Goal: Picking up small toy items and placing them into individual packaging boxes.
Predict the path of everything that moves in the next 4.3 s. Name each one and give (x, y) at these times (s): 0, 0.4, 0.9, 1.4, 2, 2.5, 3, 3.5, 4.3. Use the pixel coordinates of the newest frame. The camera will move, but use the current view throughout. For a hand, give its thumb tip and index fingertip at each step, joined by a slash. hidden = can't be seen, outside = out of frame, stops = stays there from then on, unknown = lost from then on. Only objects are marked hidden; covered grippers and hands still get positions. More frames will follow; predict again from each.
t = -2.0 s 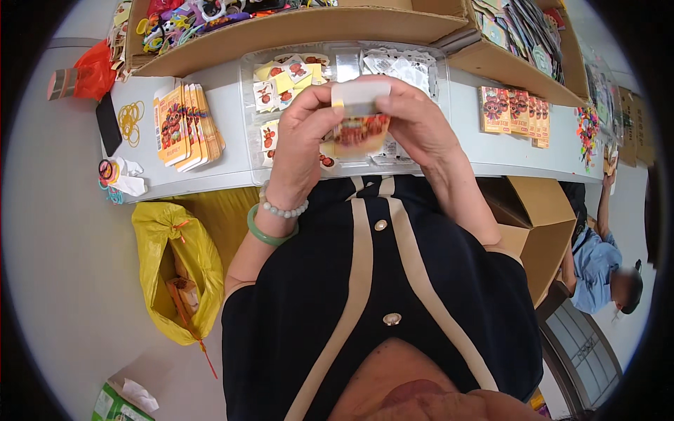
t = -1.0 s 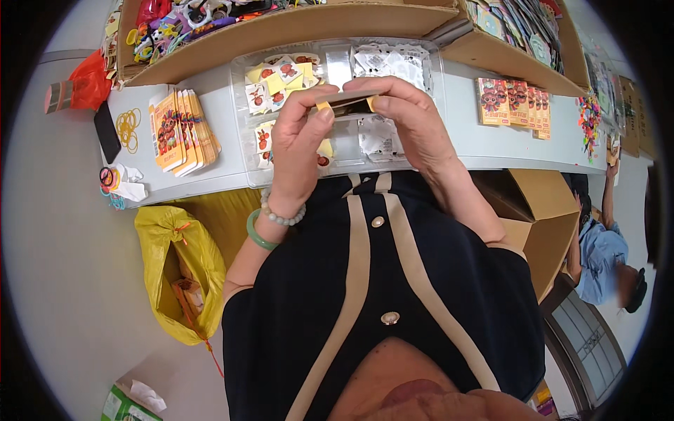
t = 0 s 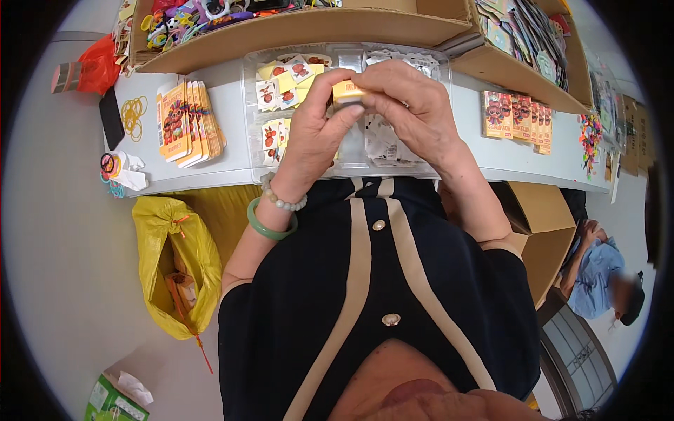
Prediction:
orange printed packaging box: (352, 95) (347, 93) (352, 96) (349, 93) (355, 89) (371, 92) (489, 111) (495, 113) (495, 113)
orange printed packaging box: (173, 122) (173, 122) (173, 122) (173, 122) (173, 122) (173, 122) (173, 122) (168, 110) (318, 111)
left hand: (358, 106)/(353, 81) (356, 106)/(352, 80) (358, 112)/(359, 86) (354, 110)/(352, 87) (347, 106)/(340, 72) (341, 105)/(338, 72) (263, 94)/(254, 79) (193, 112)/(161, 115) (308, 113)/(293, 80)
right hand: (371, 98)/(362, 82) (383, 98)/(357, 75) (373, 102)/(363, 84) (374, 104)/(353, 83) (385, 95)/(372, 70) (380, 103)/(379, 68) (491, 93)/(499, 79) (431, 92)/(428, 80) (340, 96)/(324, 89)

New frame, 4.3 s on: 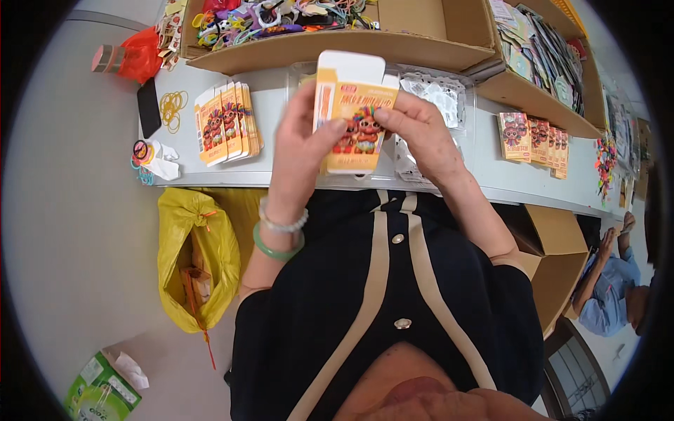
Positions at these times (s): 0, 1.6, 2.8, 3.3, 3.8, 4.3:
orange printed packaging box: (356, 121) (382, 125) (396, 161) (379, 143) (378, 142) (371, 142)
left hand: (347, 122)/(334, 92) (389, 124)/(374, 90) (382, 140)/(380, 135) (377, 121)/(376, 101) (376, 116)/(375, 95) (367, 113)/(369, 91)
right hand: (376, 110)/(362, 103) (396, 157)/(384, 129) (412, 145)/(412, 121) (398, 131)/(393, 125) (400, 114)/(389, 100) (393, 125)/(380, 102)

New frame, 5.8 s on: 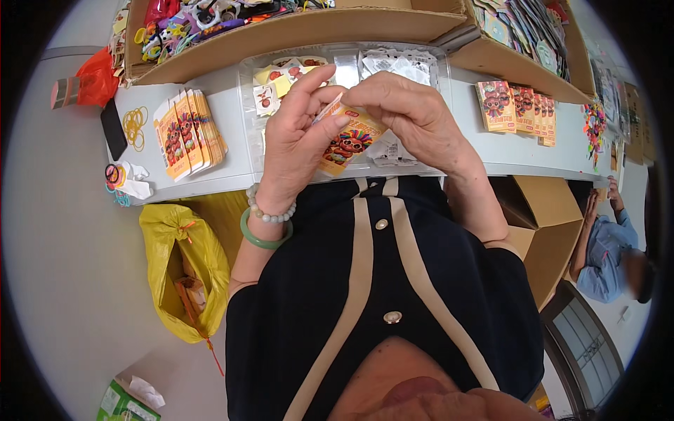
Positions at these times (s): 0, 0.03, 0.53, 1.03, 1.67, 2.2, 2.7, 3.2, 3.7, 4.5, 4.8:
orange printed packaging box: (348, 138) (347, 139) (343, 136) (344, 136) (341, 135) (338, 134) (342, 129) (355, 145) (363, 125) (366, 67) (373, 72)
left hand: (346, 119)/(331, 71) (346, 119)/(331, 71) (342, 114)/(329, 68) (345, 114)/(335, 68) (344, 112)/(334, 69) (339, 109)/(338, 81) (338, 97)/(337, 67) (351, 103)/(353, 84) (339, 79)/(341, 66) (359, 77)/(354, 51) (366, 85)/(364, 57)
right hand: (372, 114)/(350, 100) (372, 114)/(351, 100) (370, 103)/(350, 85) (378, 111)/(355, 101) (368, 108)/(353, 99) (363, 107)/(349, 93) (362, 95)/(350, 79) (377, 116)/(363, 96) (407, 114)/(394, 87) (461, 24)/(453, 9) (477, 38)/(469, 21)

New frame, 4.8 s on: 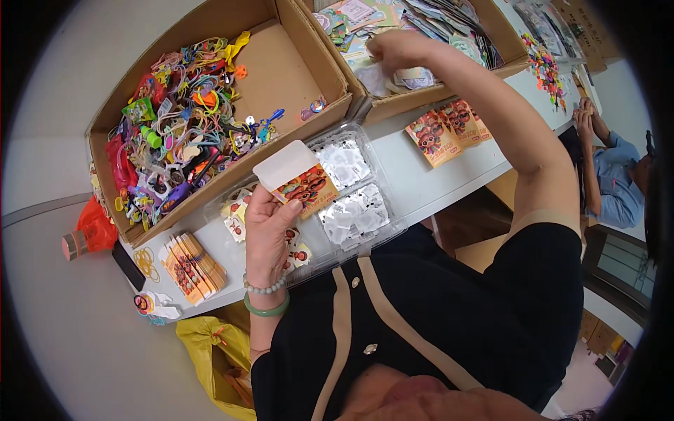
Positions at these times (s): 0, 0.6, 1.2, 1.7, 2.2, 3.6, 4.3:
orange printed packaging box: (301, 184) (295, 186) (291, 215) (270, 200) (273, 198) (266, 198) (270, 204)
pale green card packet: (379, 74) (383, 44) (314, 127) (266, 197) (270, 192) (258, 201) (264, 202)
black and yellow plastic toy: hidden hidden hidden (248, 116) (244, 95) (257, 199) (272, 200)
left hand: (299, 201)/(289, 172) (293, 206)/(286, 188) (301, 226)/(298, 208) (270, 219)/(265, 199) (270, 217)/(269, 201) (269, 225)/(262, 199) (272, 225)/(266, 204)
right hand: (392, 74)/(380, 59) (413, 43)/(402, 34) (312, 217)/(290, 212) (256, 123)/(251, 111) (261, 98)/(261, 96) (285, 180)/(270, 183) (282, 195)/(271, 192)

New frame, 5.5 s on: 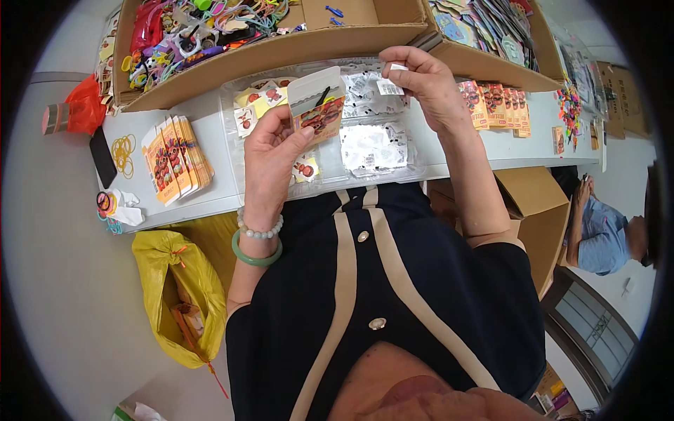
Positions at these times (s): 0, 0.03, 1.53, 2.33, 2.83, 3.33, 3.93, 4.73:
orange printed packaging box: (318, 109) (318, 109) (254, 115) (277, 113) (319, 113) (331, 119) (319, 123) (325, 124)
pale green card packet: (310, 102) (309, 102) (240, 108) (268, 115) hidden hidden hidden hidden
black and yellow plastic toy: (321, 99) (321, 99) (252, 98) (280, 109) (330, 106) hidden hidden hidden
yellow-backed sticker: hidden hidden (291, 142) (306, 104) (312, 114) (327, 125) hidden hidden
left hand: (309, 130)/(305, 110) (310, 130)/(306, 110) (251, 135)/(242, 115) (271, 138)/(265, 116) (311, 138)/(306, 113) (321, 141)/(317, 114) (305, 119)/(320, 104) (322, 119)/(322, 98)
right hand: (388, 73)/(380, 60) (388, 72)/(380, 59) (307, 145)/(309, 142) (326, 109)/(314, 100) (354, 93)/(344, 79) (349, 116)/(331, 109) (347, 120)/(325, 109) (333, 121)/(322, 101)

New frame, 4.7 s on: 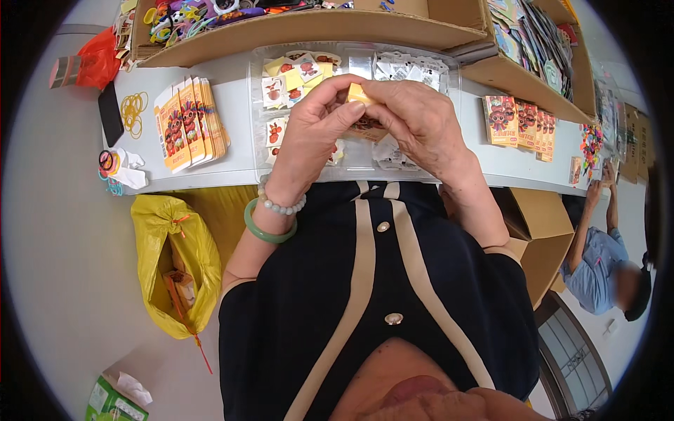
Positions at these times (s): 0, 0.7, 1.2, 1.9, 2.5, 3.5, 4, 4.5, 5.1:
orange printed packaging box: (363, 112) (363, 123) (359, 123) (354, 116) (371, 115) (470, 116) (503, 121) stops
orange printed packaging box: (173, 129) (173, 129) (173, 129) (173, 129) (173, 129) (160, 123) (361, 117) (364, 153) (349, 144)
left hand: (361, 106)/(363, 83) (359, 110)/(358, 76) (358, 116)/(356, 80) (345, 105)/(338, 67) (367, 106)/(361, 68) (191, 122)/(137, 121) (354, 121)/(323, 69) (341, 114)/(366, 101) (363, 152)/(360, 90)
right hand: (372, 110)/(365, 87) (390, 107)/(374, 88) (385, 105)/(367, 89) (382, 116)/(369, 89) (395, 124)/(403, 74) (498, 100)/(502, 83) (385, 100)/(372, 81) (371, 125)/(367, 103) (396, 160)/(377, 126)

